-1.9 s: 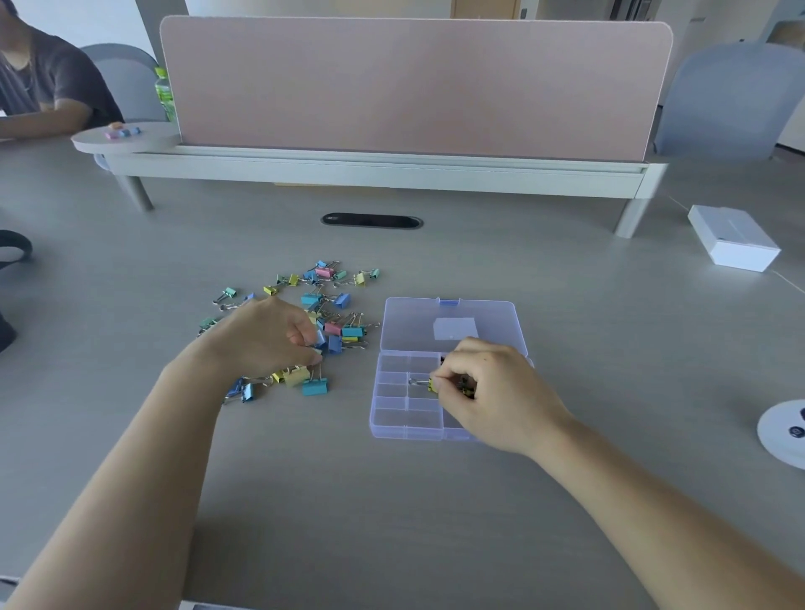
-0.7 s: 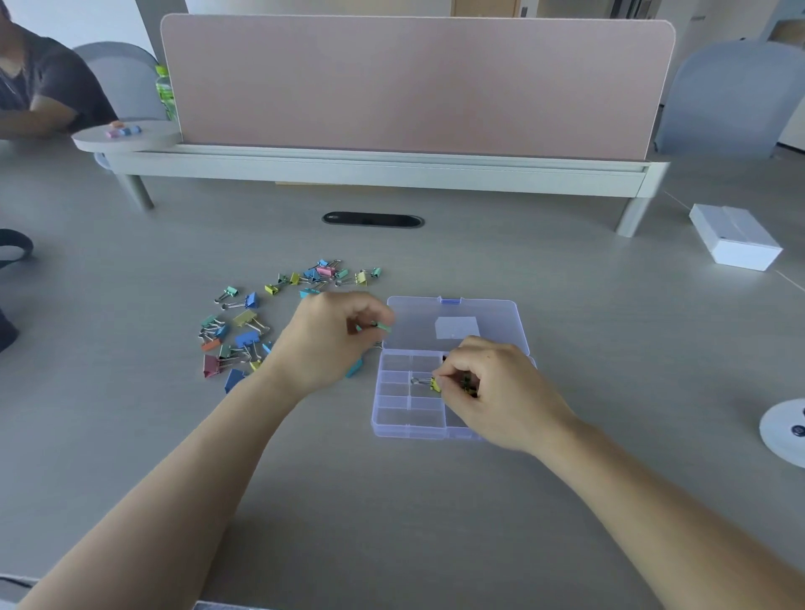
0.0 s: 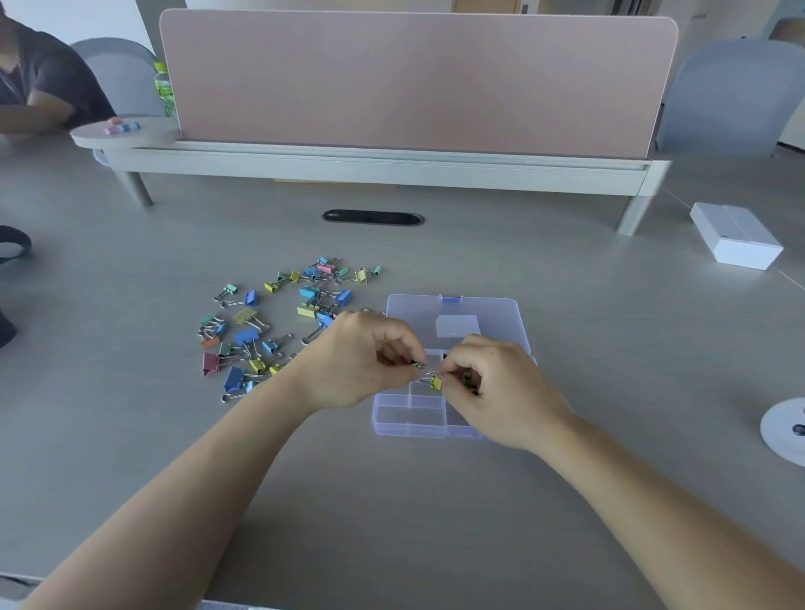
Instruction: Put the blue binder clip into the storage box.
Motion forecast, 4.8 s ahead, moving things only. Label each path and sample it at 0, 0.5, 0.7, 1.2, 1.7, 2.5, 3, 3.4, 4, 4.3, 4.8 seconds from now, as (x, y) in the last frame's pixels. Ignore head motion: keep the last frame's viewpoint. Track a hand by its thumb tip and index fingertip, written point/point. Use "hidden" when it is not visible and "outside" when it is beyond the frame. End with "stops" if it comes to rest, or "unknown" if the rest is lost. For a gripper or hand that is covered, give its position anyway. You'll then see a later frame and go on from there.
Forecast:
small green binder clip: (418, 366) hidden hidden hidden hidden hidden (417, 386) stops
left hand: (417, 369)/(419, 363) (419, 371)/(420, 376) (420, 372)/(418, 377) (417, 362)/(414, 374) (420, 363)/(395, 375) (408, 368)/(416, 374) (403, 365)/(412, 374) (416, 377)/(415, 371) (416, 371)/(409, 379) (299, 348)/(294, 347) (274, 342)/(296, 342)
right hand: (444, 374)/(443, 386) (449, 376)/(440, 383) (452, 375)/(439, 382) (454, 375)/(436, 382) (444, 386)/(426, 389) (429, 381)/(427, 396) (437, 376)/(428, 389) (455, 377)/(439, 385) (432, 383)/(422, 393) (429, 382)/(428, 395) (432, 382)/(429, 397)

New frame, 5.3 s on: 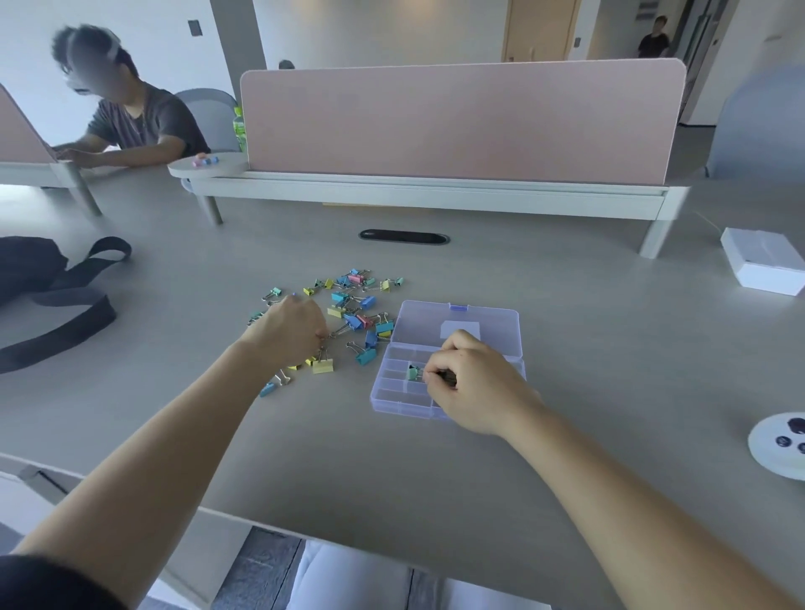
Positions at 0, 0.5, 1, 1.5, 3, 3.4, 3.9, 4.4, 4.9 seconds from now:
small blue binder clip: hidden (428, 351) (427, 357) hidden (420, 366) (427, 373) (435, 378) (421, 377) (421, 377)
left hand: (298, 336)/(305, 349) (420, 353)/(423, 352) (423, 359)/(424, 358) (421, 355)/(422, 360) (417, 367)/(420, 353) (414, 370)/(417, 359) (430, 372)/(434, 356) (317, 352)/(322, 347) (318, 347)/(328, 349)
right hand: (433, 371)/(430, 385) (429, 370)/(425, 382) (425, 364)/(432, 369) (432, 362)/(430, 365) (427, 371)/(425, 379) (445, 371)/(422, 356) (463, 376)/(434, 374) (438, 366)/(415, 374) (432, 356)/(416, 373)

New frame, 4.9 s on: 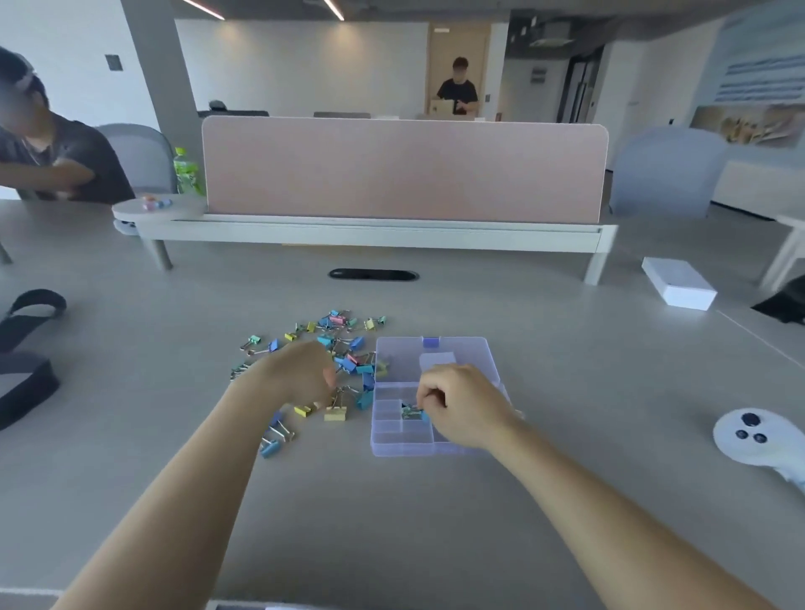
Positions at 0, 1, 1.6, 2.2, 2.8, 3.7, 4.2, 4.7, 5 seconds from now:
left hand: (316, 395)/(326, 397) (355, 373)/(379, 354) (342, 328)/(354, 317) (341, 321)/(362, 315) (347, 372)/(357, 353) (328, 364)/(328, 371) (339, 355)/(353, 353) (331, 362)/(332, 370) (320, 335)/(335, 326)
right hand: (441, 393)/(427, 411) (460, 381)/(430, 383) (487, 365)/(457, 342) (484, 376)/(451, 362) (472, 381)/(442, 380) (464, 385)/(443, 390) stops

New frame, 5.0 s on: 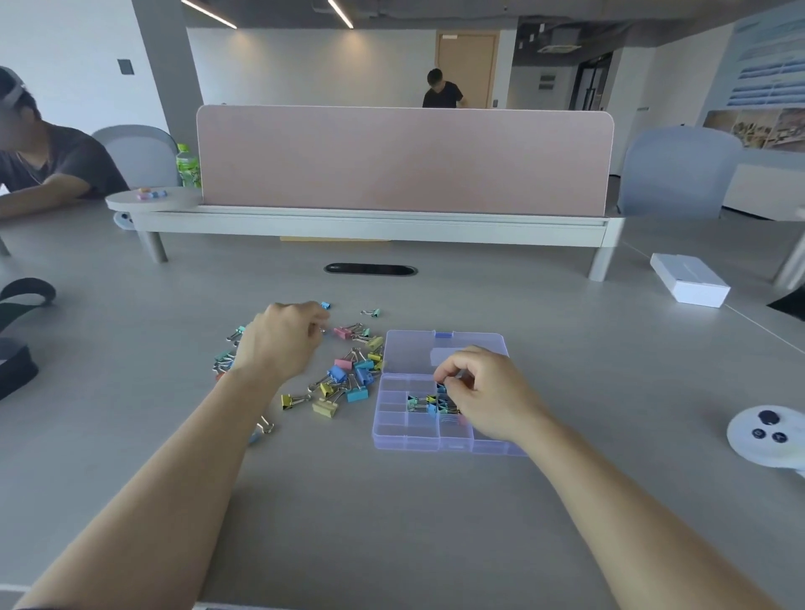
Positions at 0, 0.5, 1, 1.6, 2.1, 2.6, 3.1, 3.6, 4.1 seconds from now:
left hand: (308, 323)/(323, 315) (411, 392)/(429, 386) (410, 383)/(410, 384) (413, 386)/(422, 384) (411, 398)/(423, 406) (411, 384)/(435, 380) (410, 384)/(419, 395) (398, 388)/(426, 395) (386, 384)/(427, 391)
right hand: (456, 377)/(434, 383) (456, 377)/(434, 382) (456, 376)/(435, 384) (455, 376)/(434, 384) (456, 375)/(435, 383) (450, 392)/(437, 407) (441, 400)/(425, 398) (428, 394)/(421, 396) (430, 394)/(420, 394)

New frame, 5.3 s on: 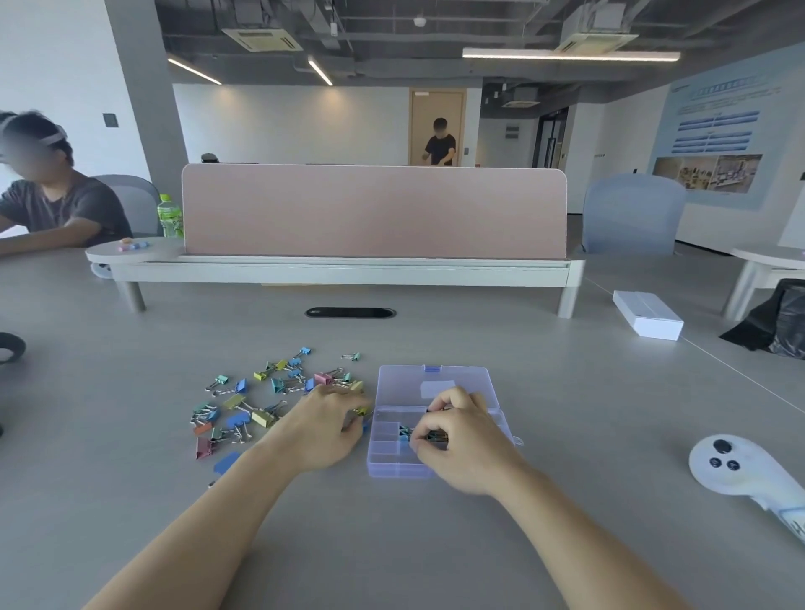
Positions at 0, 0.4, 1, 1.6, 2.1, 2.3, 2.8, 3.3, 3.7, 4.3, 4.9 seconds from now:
small yellow binder clip: hidden hidden (361, 378) (408, 426) (409, 425) (409, 427) (415, 436) (420, 440) stops
left hand: (353, 416)/(375, 404) (334, 414)/(362, 400) (360, 384)/(371, 372) (402, 430)/(407, 412) (406, 431)/(411, 418) (407, 431)/(406, 407) (407, 428)/(407, 407) (405, 435)/(405, 415) (409, 432)/(406, 412) (326, 405)/(338, 396) (228, 407)/(257, 377)
right hand: (415, 437)/(413, 444) (415, 435)/(411, 442) (415, 434)/(411, 443) (411, 435)/(410, 441) (410, 424)/(417, 429) (415, 424)/(415, 420) (425, 424)/(416, 428) (429, 427)/(418, 434) (429, 427)/(419, 437) (445, 424)/(417, 438) (440, 419)/(415, 415)

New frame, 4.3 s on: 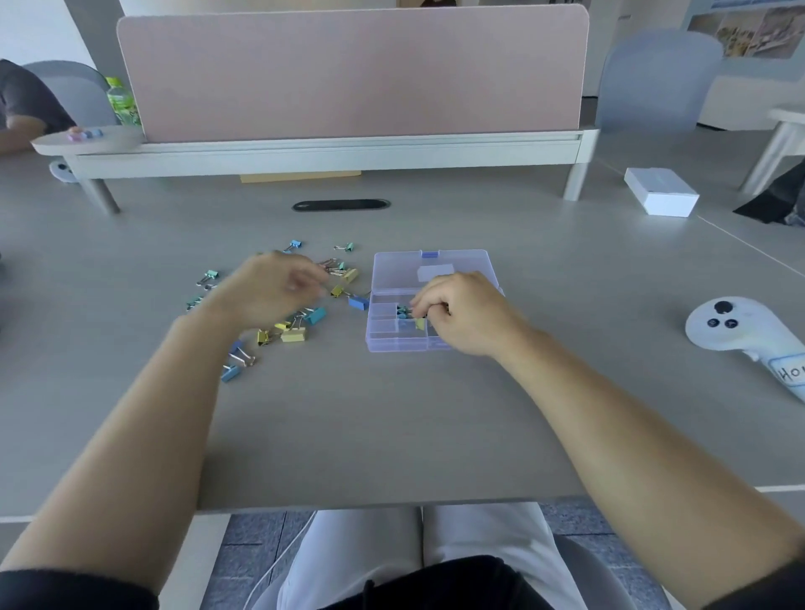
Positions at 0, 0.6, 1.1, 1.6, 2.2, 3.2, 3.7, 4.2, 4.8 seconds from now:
small yellow binder clip: hidden hidden hidden hidden hidden (293, 308) (359, 300) (437, 291) (444, 320)
left hand: (320, 289)/(332, 280) (221, 296)/(246, 268) (266, 289)/(267, 280) (293, 318)/(286, 311) (283, 308)/(298, 304) (295, 315)/(301, 301) (351, 291)/(360, 271) (444, 278)/(429, 250) (427, 312)/(432, 315)
right hand: (443, 300)/(415, 316) (439, 296)/(413, 294) (437, 298)/(415, 304) (437, 298)/(413, 307) (436, 298)/(414, 305) (435, 297)/(415, 305) (434, 289)/(415, 292) (444, 288)/(431, 276) (447, 313)/(448, 312)

